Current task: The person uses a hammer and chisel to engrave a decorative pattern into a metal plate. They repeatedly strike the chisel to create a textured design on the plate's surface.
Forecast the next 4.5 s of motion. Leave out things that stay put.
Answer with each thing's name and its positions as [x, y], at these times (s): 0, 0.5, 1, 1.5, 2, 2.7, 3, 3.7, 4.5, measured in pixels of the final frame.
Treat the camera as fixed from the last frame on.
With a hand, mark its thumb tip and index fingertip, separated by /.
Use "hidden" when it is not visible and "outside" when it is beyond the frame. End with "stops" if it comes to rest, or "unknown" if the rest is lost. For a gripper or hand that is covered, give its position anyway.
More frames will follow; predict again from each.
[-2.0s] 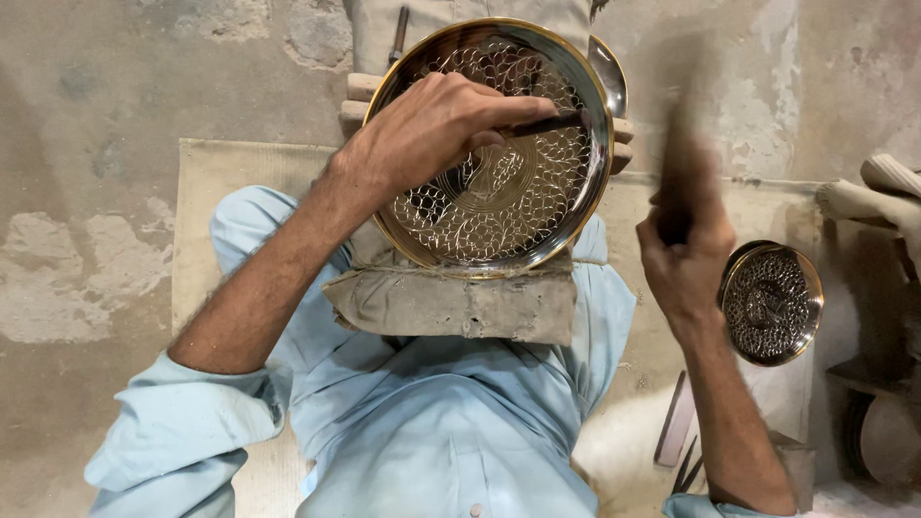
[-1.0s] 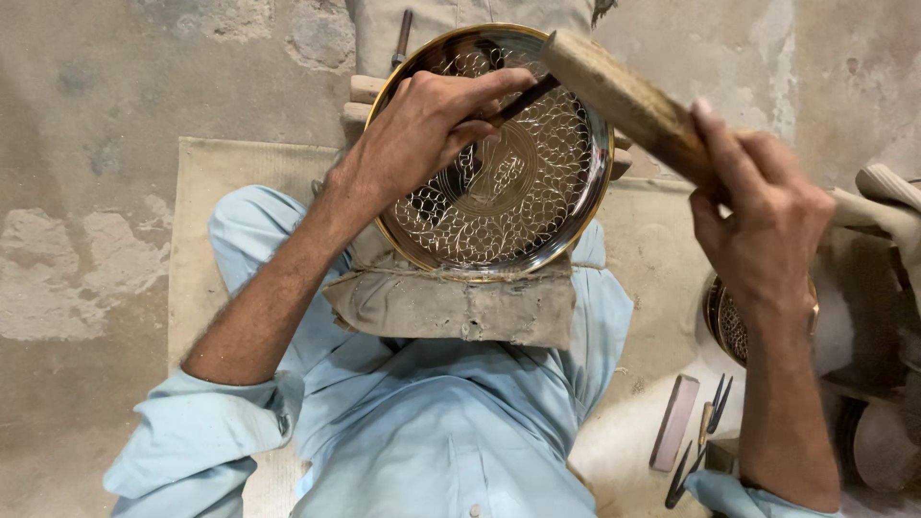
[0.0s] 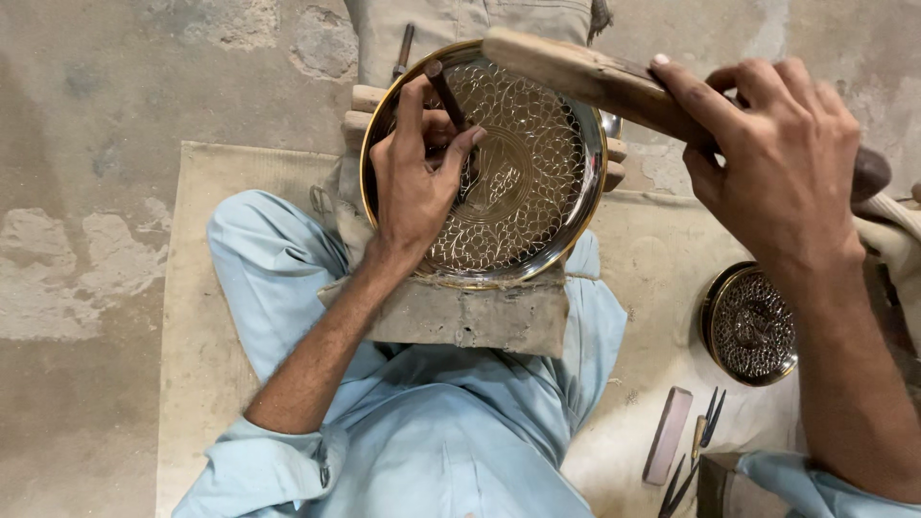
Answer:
dark steel chisel: [452, 105] [453, 109] [482, 93] [494, 95] [487, 97] [517, 102] [546, 132] [549, 158] [486, 89]
wooden mallet stick: [669, 109] [633, 55] [656, 47] [694, 68] [714, 73] [687, 108] [654, 156] [650, 213] [670, 131]
left hand: [479, 128]/[431, 65] [474, 127]/[441, 80] [488, 123]/[477, 65] [494, 124]/[493, 71] [496, 129]/[481, 73] [502, 128]/[523, 79] [517, 151]/[568, 109] [522, 150]/[574, 137] [487, 127]/[481, 65]
right hand: [694, 143]/[671, 74] [707, 74]/[671, 18] [731, 95]/[714, 28] [731, 104]/[716, 25] [719, 111]/[723, 19] [708, 166]/[712, 84] [677, 220]/[702, 164] [635, 247]/[682, 211] [665, 209]/[707, 150]

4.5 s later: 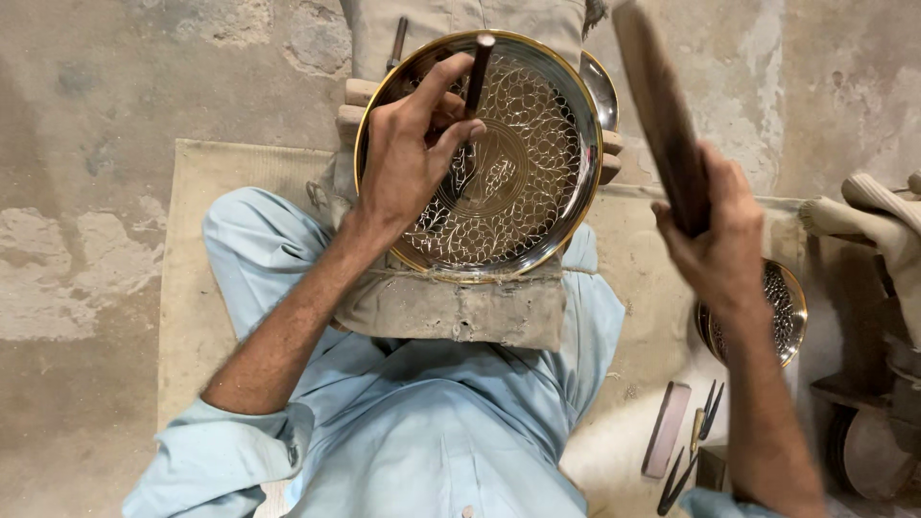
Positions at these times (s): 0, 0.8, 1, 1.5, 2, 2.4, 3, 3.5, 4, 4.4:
dark steel chisel: [476, 86] [468, 91] [463, 94] [437, 100] [476, 92] [473, 89] [464, 99] [462, 98] [439, 110] [451, 109]
wooden mallet stick: [665, 127] [681, 51] [663, 55] [653, 48] [694, 55] [695, 62] [645, 65] [634, 58] [605, 53] [617, 65]
left hand: [478, 125]/[470, 62] [471, 126]/[463, 74] [465, 124]/[458, 74] [461, 133]/[425, 82] [474, 131]/[472, 72] [473, 127]/[469, 67] [463, 126]/[457, 74] [457, 129]/[455, 80] [459, 139]/[424, 91] [469, 138]/[441, 86]
right hand: [661, 206]/[702, 145] [714, 90]/[701, 7] [707, 75]/[678, 22] [676, 60]/[645, 14] [716, 100]/[722, 7] [712, 104]/[699, 19] [716, 105]/[679, 40] [711, 97]/[689, 41] [703, 85]/[671, 36] [714, 95]/[661, 36]

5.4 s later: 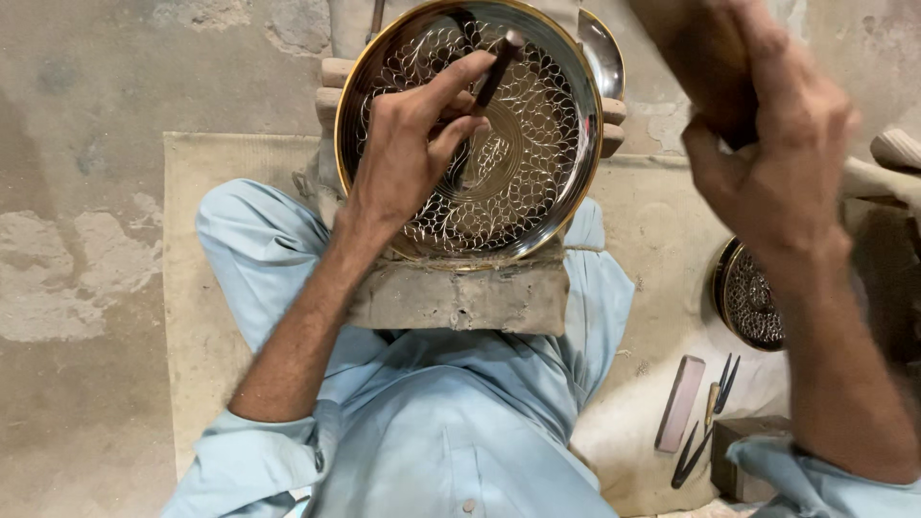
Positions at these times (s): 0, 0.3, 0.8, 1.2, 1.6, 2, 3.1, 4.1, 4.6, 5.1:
dark steel chisel: [491, 82] [527, 105] [544, 155] [547, 133] [549, 151] [542, 138] [488, 84] [438, 100] [443, 105] [485, 97]
wooden mallet stick: [708, 69] [681, 111] [615, 192] [650, 191] [667, 204] [681, 177] [671, 78] [671, 95] [633, 43] [686, 52]
left hand: [481, 119]/[488, 58] [496, 138]/[532, 80] [503, 142]/[557, 134] [506, 149]/[564, 111] [503, 139]/[563, 129] [498, 132]/[552, 116] [479, 118]/[485, 58] [465, 133]/[427, 75] [465, 134]/[433, 80] [482, 123]/[485, 71]
right hand: [712, 106]/[710, 9] [675, 178]/[706, 112] [622, 244]/[646, 204] [629, 243]/[677, 201] [624, 229]/[671, 205] [640, 209]/[678, 184] [733, 120]/[715, 57] [700, 111]/[651, 57] [695, 72]/outside [719, 112]/[706, 13]

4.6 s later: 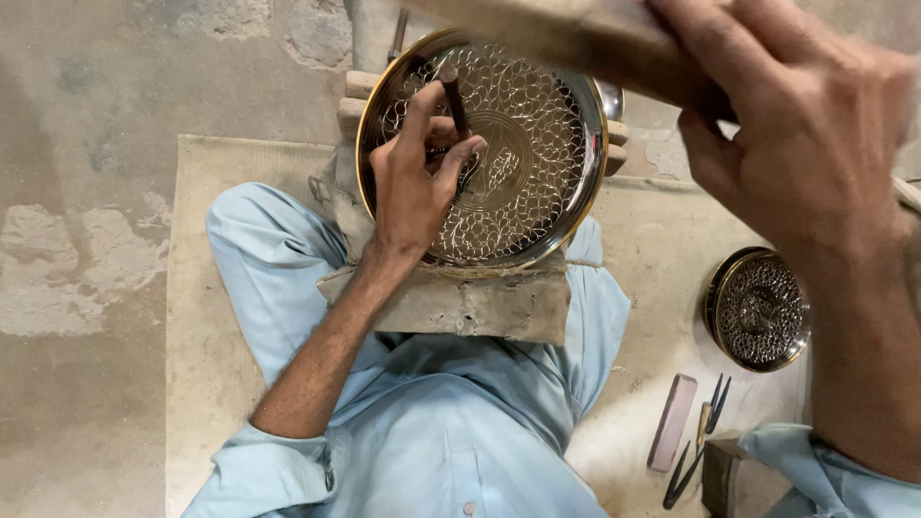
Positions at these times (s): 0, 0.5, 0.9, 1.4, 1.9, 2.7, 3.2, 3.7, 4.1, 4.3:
dark steel chisel: [458, 109] [498, 104] [498, 101] [518, 116] [541, 159] [545, 177] [469, 97] [469, 102] [454, 107] [453, 107]
wooden mallet stick: [648, 58] [693, 70] [677, 81] [642, 124] [621, 179] [607, 199] [647, 107] [636, 61] [632, 80] [620, 59]
left hand: [477, 139]/[450, 84] [493, 129]/[501, 79] [491, 134]/[496, 77] [500, 144]/[525, 89] [505, 160]/[564, 143] [494, 157]/[561, 157] [476, 128]/[460, 71] [467, 134]/[464, 82] [460, 132]/[444, 86] [459, 136]/[439, 83]
right hand: [703, 88]/[668, 17] [722, 127]/[715, 34] [708, 132]/[721, 36] [682, 171]/[687, 101] [646, 241]/[671, 193] [631, 231]/[655, 188] [662, 186]/[689, 118] [706, 104]/[680, 26] [699, 106]/[662, 49] [711, 104]/[676, 37]

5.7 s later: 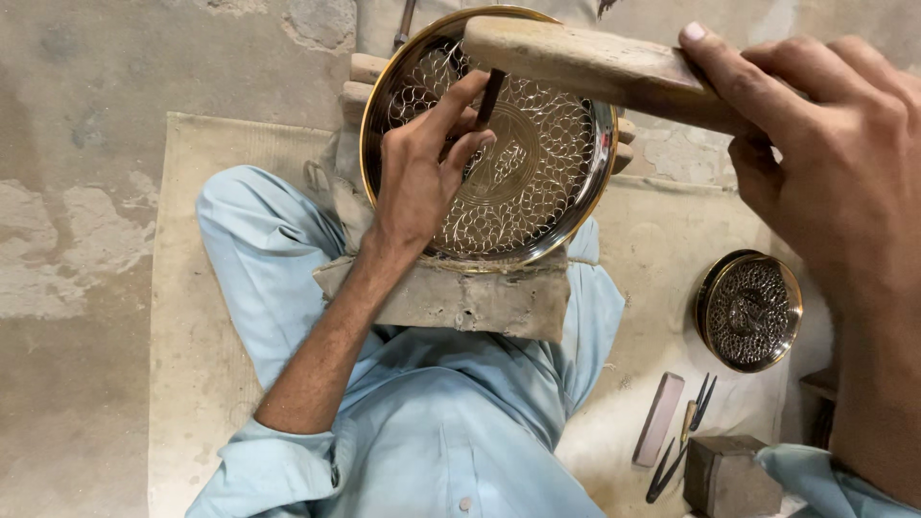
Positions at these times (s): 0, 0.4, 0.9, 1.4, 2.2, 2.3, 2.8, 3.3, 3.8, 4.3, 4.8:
dark steel chisel: [488, 101] [489, 99] [478, 70] [473, 76] [481, 68] [475, 66] [459, 71] [432, 90] [447, 107] [374, 93] [485, 64]
wooden mallet stick: [669, 86] [708, 83] [708, 92] [686, 102] [679, 42] [723, 45] [697, 26] [581, 28] [650, 81] [788, 260] [696, 134]
left hand: [483, 130]/[484, 72] [486, 129]/[489, 75] [486, 106]/[470, 37] [487, 105]/[465, 49] [489, 105]/[475, 43] [484, 104]/[461, 38] [475, 105]/[444, 47] [467, 107]/[437, 86] [472, 120]/[432, 92] [415, 138]/[354, 66] [478, 99]/[480, 33]
right hand: [751, 128]/[715, 35] [733, 133]/[728, 29] [752, 149]/[746, 51] [709, 147]/[687, 64] [749, 90]/outside [744, 88]/outside [746, 71]/outside [688, 41]/outside [686, 81]/[605, 27] [596, 285]/[649, 262] [628, 234]/[660, 202]

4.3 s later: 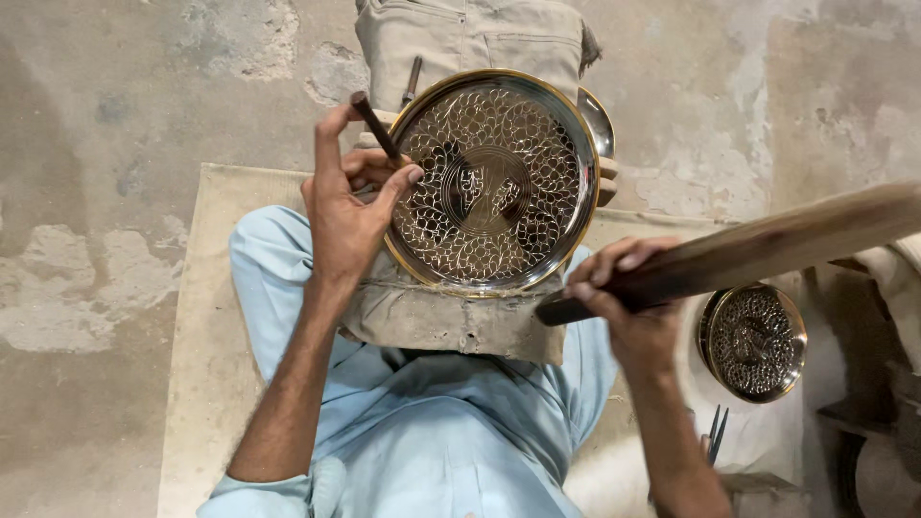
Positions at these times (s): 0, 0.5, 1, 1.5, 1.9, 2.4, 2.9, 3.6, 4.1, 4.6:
dark steel chisel: [380, 132] [472, 109] [492, 112] [502, 117] [499, 114] [489, 114] [443, 97] [493, 125] [500, 117] [500, 120]
wooden mallet stick: [741, 252] [655, 156] [622, 129] [622, 138] [632, 128] [614, 133] [635, 162] [616, 138] [642, 127] [678, 92]
left hand: [414, 169]/[363, 112] [468, 139]/[466, 85] [476, 140]/[498, 91] [480, 149]/[508, 97] [479, 150]/[503, 90] [470, 147]/[490, 94] [447, 129]/[442, 79] [500, 159]/[493, 104] [512, 143]/[501, 95] [510, 146]/[501, 96]
right hand: [580, 289]/[622, 264] [607, 247]/[633, 217] [618, 210]/[652, 154] [656, 187]/[666, 111] [652, 178]/[660, 115] [652, 170]/[654, 100] [599, 221]/[628, 197] [583, 199]/[611, 169] [660, 183]/[674, 114] [695, 122]/[692, 68]

